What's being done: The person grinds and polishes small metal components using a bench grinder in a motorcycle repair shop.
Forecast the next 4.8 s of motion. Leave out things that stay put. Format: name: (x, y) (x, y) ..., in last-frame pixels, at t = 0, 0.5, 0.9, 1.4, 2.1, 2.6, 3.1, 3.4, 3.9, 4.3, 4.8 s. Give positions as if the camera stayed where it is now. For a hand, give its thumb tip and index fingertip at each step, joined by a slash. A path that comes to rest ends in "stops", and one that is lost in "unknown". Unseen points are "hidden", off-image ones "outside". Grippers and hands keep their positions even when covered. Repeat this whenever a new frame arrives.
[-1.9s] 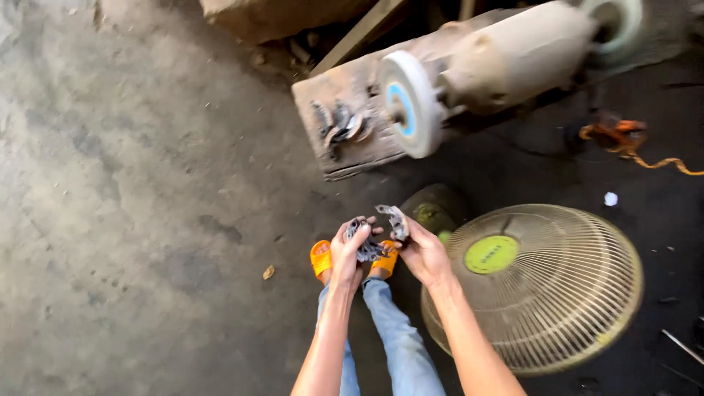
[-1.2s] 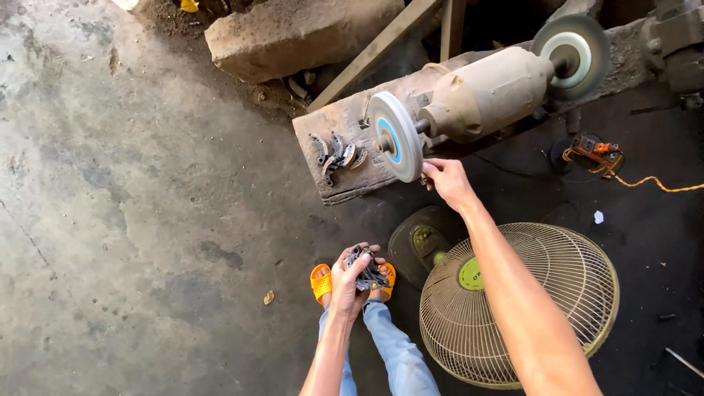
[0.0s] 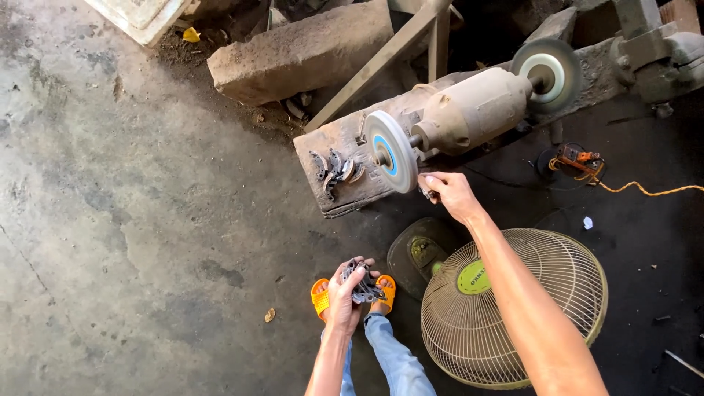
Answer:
bunch of curved metal clutch shoes: (362, 284) (371, 272) (358, 280) (363, 279) (364, 273) (355, 278) (385, 264) (422, 265) (398, 266) (392, 260) (371, 278)
curved metal clutch shoe: (426, 187) (437, 194) (423, 182) (430, 187) (432, 196) (425, 184) (433, 227) (419, 240) (420, 251) (432, 212) (421, 190)
left hand: (360, 269)/(361, 258) (368, 257)/(369, 247) (354, 266)/(355, 256) (358, 264)/(360, 254) (361, 259)/(362, 249) (358, 266)/(354, 252) (403, 265)/(392, 246) (428, 265)/(424, 244) (404, 253)/(405, 245) (395, 245)/(397, 238) (373, 264)/(375, 257)
right hand: (427, 177)/(417, 178) (442, 186)/(430, 185) (416, 172)/(411, 174) (429, 175)/(418, 176) (437, 186)/(426, 185) (422, 172)/(415, 175) (445, 218)/(428, 217) (433, 236)/(419, 230) (435, 242)/(423, 251) (439, 211)/(428, 206) (417, 181)/(411, 179)

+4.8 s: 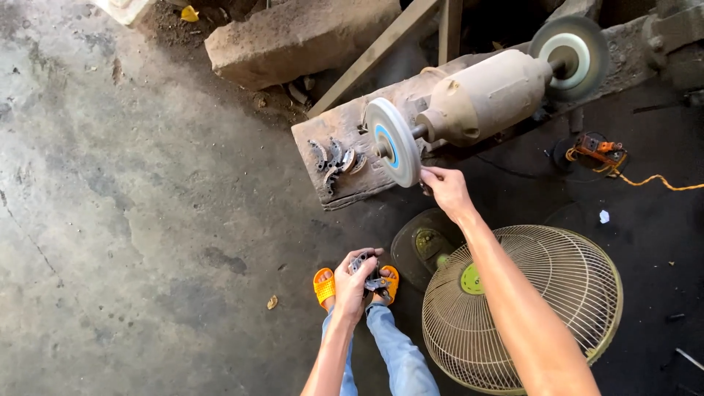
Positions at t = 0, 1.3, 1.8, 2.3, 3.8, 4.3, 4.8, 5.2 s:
bunch of curved metal clutch shoes: (368, 274) (362, 275) (369, 273) (367, 273) (364, 271) (376, 255) (370, 266) (369, 268)
curved metal clutch shoe: (425, 181) (431, 179) (446, 199) (423, 176) (432, 177) (444, 193) (433, 184) (433, 179)
left hand: (371, 260)/(374, 251) (364, 261)/(367, 252) (371, 260)/(373, 250) (367, 258)/(370, 250) (366, 259)/(368, 249) (378, 243)/(379, 235) (372, 257)/(374, 244) (370, 258)/(373, 246)
right hand: (421, 172)/(414, 169) (432, 170)/(422, 166) (459, 192)/(441, 186) (422, 167)/(415, 163) (433, 168)/(424, 162) (453, 186)/(441, 179) (434, 175)/(424, 170) (434, 171)/(424, 164)

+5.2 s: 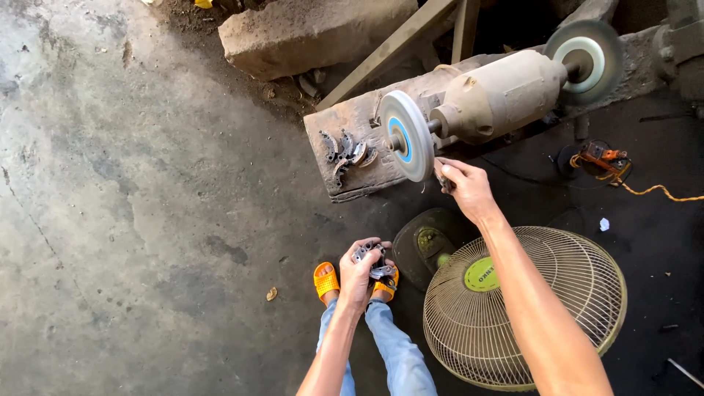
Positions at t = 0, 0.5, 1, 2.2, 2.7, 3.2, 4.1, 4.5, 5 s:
bunch of curved metal clutch shoes: (374, 261) (377, 262) (370, 265) (279, 296) (294, 298) (344, 276) (378, 281) (369, 273) (362, 272)
curved metal clutch shoe: (442, 176) (456, 197) (440, 198) hidden hidden hidden hidden hidden hidden
curved metal clutch shoe: (359, 153) (359, 153) (359, 153) (363, 157) (380, 206) (398, 259) (430, 172) (434, 181) (437, 178)
left hand: (376, 251)/(379, 240) (379, 253)/(382, 241) (373, 258)/(371, 239) (249, 292)/(288, 266) (267, 294)/(298, 270) (321, 263)/(345, 244) (358, 262)/(378, 247) (350, 253)/(370, 239) (341, 255)/(362, 240)
right hand: (444, 168)/(434, 161) (469, 189)/(449, 181) (445, 195)/(433, 186) (373, 161)/(366, 166) (380, 162)/(383, 171) (413, 261)/(402, 258) (430, 167)/(424, 164) (432, 170)/(426, 168) (437, 167)/(430, 165)

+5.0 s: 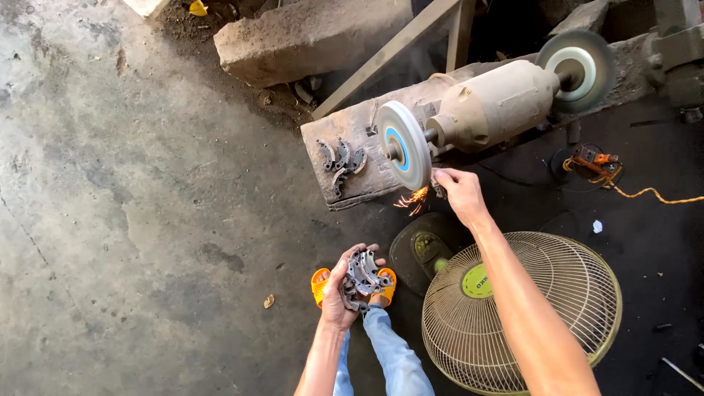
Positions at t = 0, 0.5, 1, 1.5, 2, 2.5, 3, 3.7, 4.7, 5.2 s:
bunch of curved metal clutch shoes: (363, 278) (366, 281) (381, 284) (397, 280) (392, 287) (372, 279) (366, 276) (369, 278) (365, 276) (316, 281)
curved metal clutch shoe: (437, 184) (438, 180) (459, 218) (424, 268) (452, 222) (431, 180) (436, 184) (442, 187) (418, 233) hidden
left hand: (343, 261)/(362, 246) (352, 268)/(365, 246) (370, 272)/(376, 249) (390, 271)/(396, 247) (388, 279)/(392, 253) (364, 274)/(369, 248) (359, 270)/(364, 244) (361, 272)/(366, 245) (354, 267)/(361, 246) (299, 281)/(317, 251)
right hand: (436, 172)/(428, 170) (442, 169)/(432, 167) (471, 218)/(449, 209) (420, 276)/(427, 256) (468, 220)/(455, 214) (427, 170)/(419, 171) (437, 173)/(427, 171) (450, 182)/(438, 178) (427, 231)/(418, 221) (370, 193)/(367, 194)

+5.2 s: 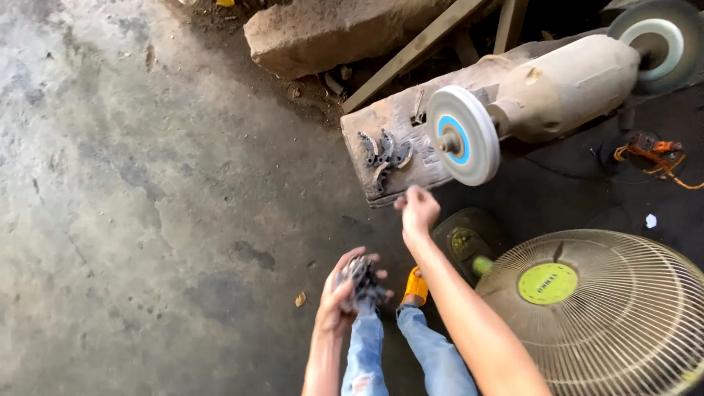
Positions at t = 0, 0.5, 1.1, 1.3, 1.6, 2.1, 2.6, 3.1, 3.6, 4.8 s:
bunch of curved metal clutch shoes: (364, 283) (328, 316) (406, 279) (441, 276) (450, 274) (437, 283) (427, 282) stops
curved metal clutch shoe: (404, 156) (408, 156) (472, 269) (515, 272) (526, 238) (488, 175) (490, 180) (492, 179) (491, 173) (509, 189)
left hand: (348, 283)/(362, 249) (322, 317)/(331, 283) (404, 279)/(404, 247) (438, 274)/(437, 241) (447, 272)/(443, 241) (436, 279)/(432, 247) (427, 277)/(423, 246) (420, 277)/(419, 246) (419, 277)/(416, 247) (426, 276)/(423, 247)
right hand: (411, 186)/(407, 187) (409, 162)/(411, 166) (464, 277)/(455, 260) (515, 269)/(490, 256) (521, 233)/(503, 221) (476, 165)/(467, 160) (482, 168)/(472, 163) (482, 167)/(474, 161) (480, 162)/(472, 157) (510, 179)/(493, 172)

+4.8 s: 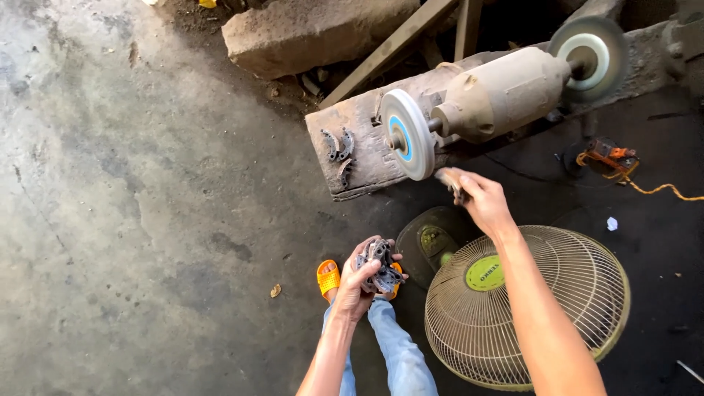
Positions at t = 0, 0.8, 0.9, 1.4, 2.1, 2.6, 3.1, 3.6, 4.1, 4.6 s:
bunch of curved metal clutch shoes: (380, 266) (376, 275) (381, 275) (414, 272) (390, 261) (375, 262) (372, 259) stops
curved metal clutch shoe: (451, 184) (453, 211) (458, 226) (439, 249) (445, 178) (438, 168) (440, 169) stops
left hand: (376, 262)/(379, 237) (373, 272)/(375, 245) (378, 272)/(382, 245) (408, 269)/(417, 243) (385, 257)/(389, 231) (370, 258)/(376, 232) (366, 255)/(372, 229) stops
right hand: (461, 176)/(447, 170) (467, 206)/(452, 197) (475, 227)/(458, 211) (441, 258)/(447, 244) (452, 175)/(443, 167) (432, 160)/(428, 161) (433, 160)/(429, 161) (439, 162)/(432, 161) stops

